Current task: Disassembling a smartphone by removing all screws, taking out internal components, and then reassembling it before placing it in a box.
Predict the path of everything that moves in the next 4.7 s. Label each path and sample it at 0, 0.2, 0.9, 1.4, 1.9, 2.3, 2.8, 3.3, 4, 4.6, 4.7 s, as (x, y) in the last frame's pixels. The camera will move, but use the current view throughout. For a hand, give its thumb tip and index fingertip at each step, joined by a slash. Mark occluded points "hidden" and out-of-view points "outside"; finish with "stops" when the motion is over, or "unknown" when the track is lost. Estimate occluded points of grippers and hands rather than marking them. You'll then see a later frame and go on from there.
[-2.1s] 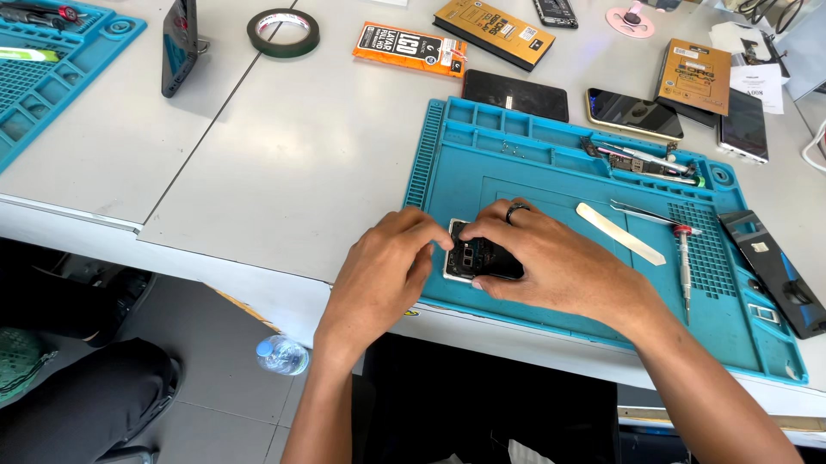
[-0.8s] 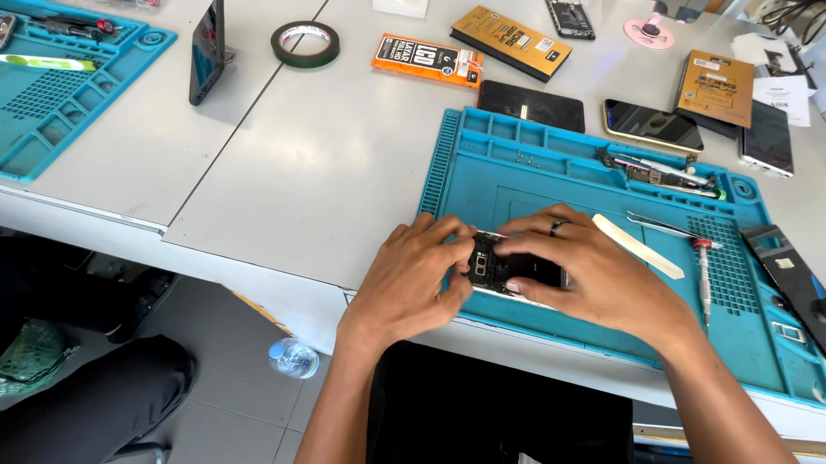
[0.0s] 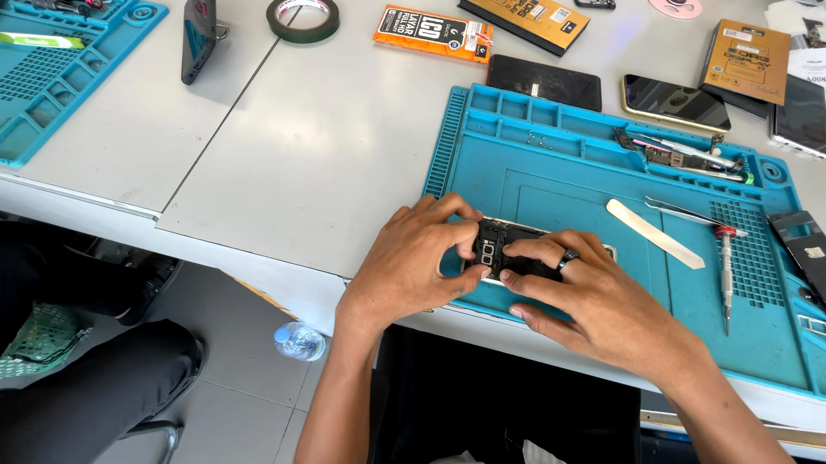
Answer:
silver screwdriver with red cap: (727, 273) (727, 273) (727, 273) (727, 273) (731, 258) (718, 163) (594, 95) (596, 103) (540, 170) stops
left hand: (481, 273)/(461, 265) (484, 274)/(462, 266) (491, 278)/(489, 244) (517, 289)/(496, 224) (518, 275)/(500, 222) (507, 282)/(494, 226) (507, 285)/(498, 227) (508, 287)/(492, 222) (506, 291)/(473, 236) stops
right hand: (516, 314)/(505, 293) (517, 315)/(506, 293) (513, 314)/(503, 286) (517, 311)/(506, 266) (707, 257)/(718, 232) (701, 181)/(752, 110) (570, 121)/(608, 49) (561, 130)/(615, 56) (507, 203)/(550, 123) stops

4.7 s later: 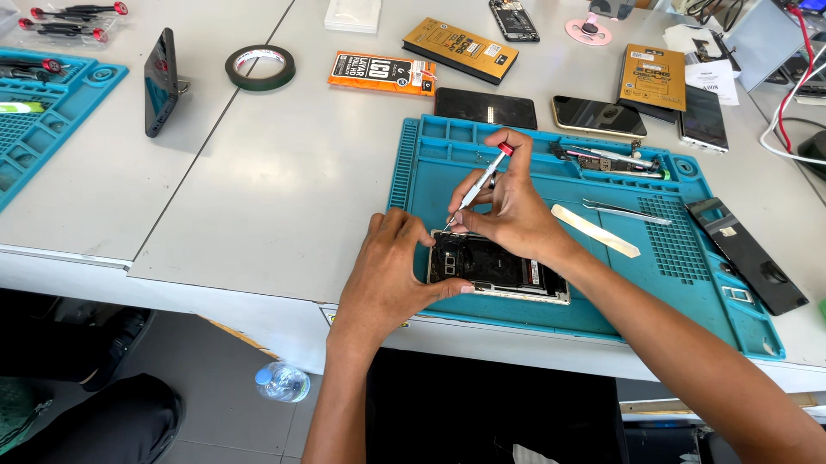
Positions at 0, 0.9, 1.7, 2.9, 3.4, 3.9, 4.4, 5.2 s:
silver screwdriver with red cap: (478, 186) (465, 190) (456, 197) (538, 125) (523, 152) (486, 196) (477, 204) (484, 205)
right hand: (460, 218)/(482, 145) (442, 213)/(446, 159) (452, 215)/(440, 165) (511, 145)/(538, 96) (486, 170)/(521, 118) (453, 215)/(476, 165) (454, 226)/(471, 171) (457, 224)/(474, 166)

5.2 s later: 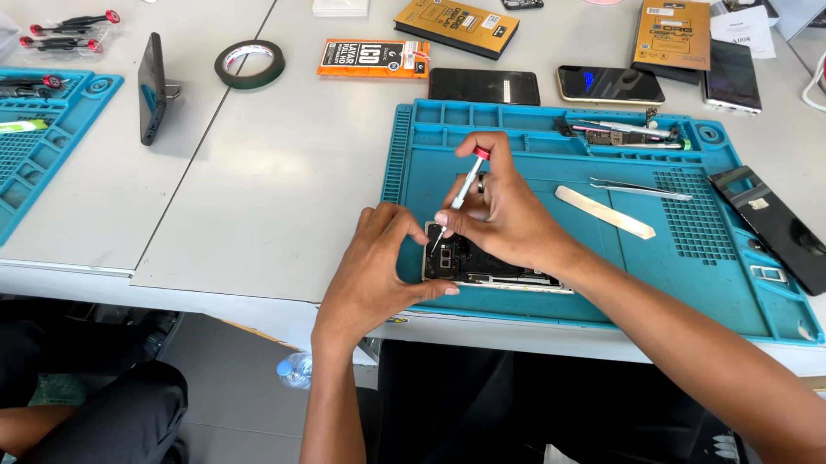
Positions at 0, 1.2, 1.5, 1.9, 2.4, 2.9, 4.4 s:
silver screwdriver with red cap: (460, 197) (458, 200) (458, 201) (459, 201) (442, 226) (440, 221) (526, 118)
left hand: (452, 295)/(425, 246) (446, 295)/(419, 257) (450, 291)/(430, 264) (448, 293)/(424, 272) (448, 292)/(421, 274) (446, 295)/(401, 286) (457, 302)/(401, 273)
right hand: (443, 216)/(456, 154) (442, 221)/(455, 158) (443, 218)/(455, 158) (444, 221)/(457, 158) (444, 241)/(422, 191) (429, 243)/(425, 188) (505, 140)/(545, 83)

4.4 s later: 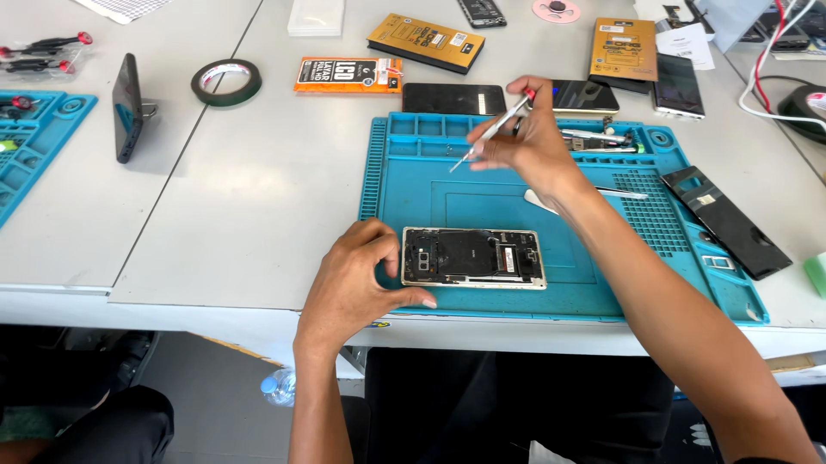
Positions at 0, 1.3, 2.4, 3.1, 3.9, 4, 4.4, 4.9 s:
silver screwdriver with red cap: (493, 129) (453, 193) (439, 208) (438, 214) (456, 112) (456, 118) (484, 118) (491, 110)
right hand: (475, 150)/(508, 97) (432, 218)/(444, 153) (427, 230)/(421, 179) (422, 240)/(414, 184) (442, 134)/(448, 84) (442, 137)/(447, 89) (469, 145)/(481, 86) (477, 133)/(486, 85)

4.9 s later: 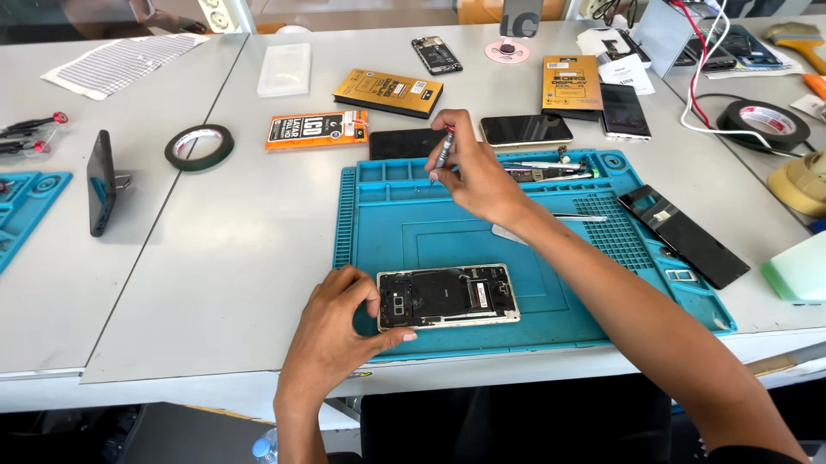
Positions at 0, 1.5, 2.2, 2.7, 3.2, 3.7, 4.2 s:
silver screwdriver with red cap: (443, 153) (428, 263) (420, 292) (417, 287) (413, 288) (435, 266) (435, 267)
left hand: (412, 337)/(367, 321) (410, 341)/(369, 328) (409, 341)/(369, 328) (408, 337)/(369, 328) (409, 338)/(371, 325) (408, 324)/(383, 276) (414, 329)/(384, 279)
right hand: (434, 174)/(434, 132) (415, 286)/(416, 234) (423, 309)/(401, 279) (417, 305)/(388, 271) (415, 309)/(390, 273) (423, 288)/(421, 243) (424, 290)/(422, 242)

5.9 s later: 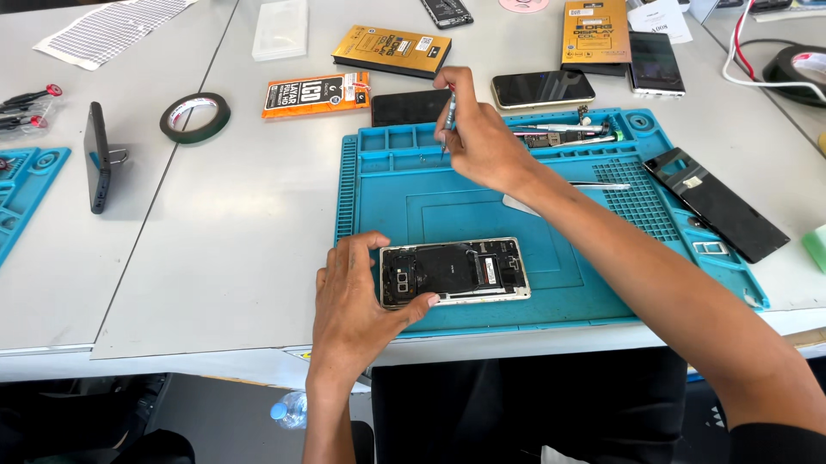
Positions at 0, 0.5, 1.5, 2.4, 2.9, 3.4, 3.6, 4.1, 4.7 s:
black inner cover with charging coil flap: (438, 269) (438, 269) (418, 249) (390, 271) stops
silver screwdriver with red cap: (449, 119) (456, 116) (507, 149) (471, 188) (470, 189) (444, 222) (448, 216) (449, 206) (481, 186)
left hand: (431, 299)/(387, 246) (431, 296)/(388, 245) (481, 320)/(445, 253) (395, 295)/(367, 285) stops
right hand: (452, 142)/(437, 92) (445, 138)/(449, 76) (483, 156)/(519, 105) (447, 194)/(476, 155) (448, 195)/(477, 154) (460, 221)/(422, 200) (449, 229)/(432, 195) (446, 223)/(436, 185) (466, 209)/(466, 159)

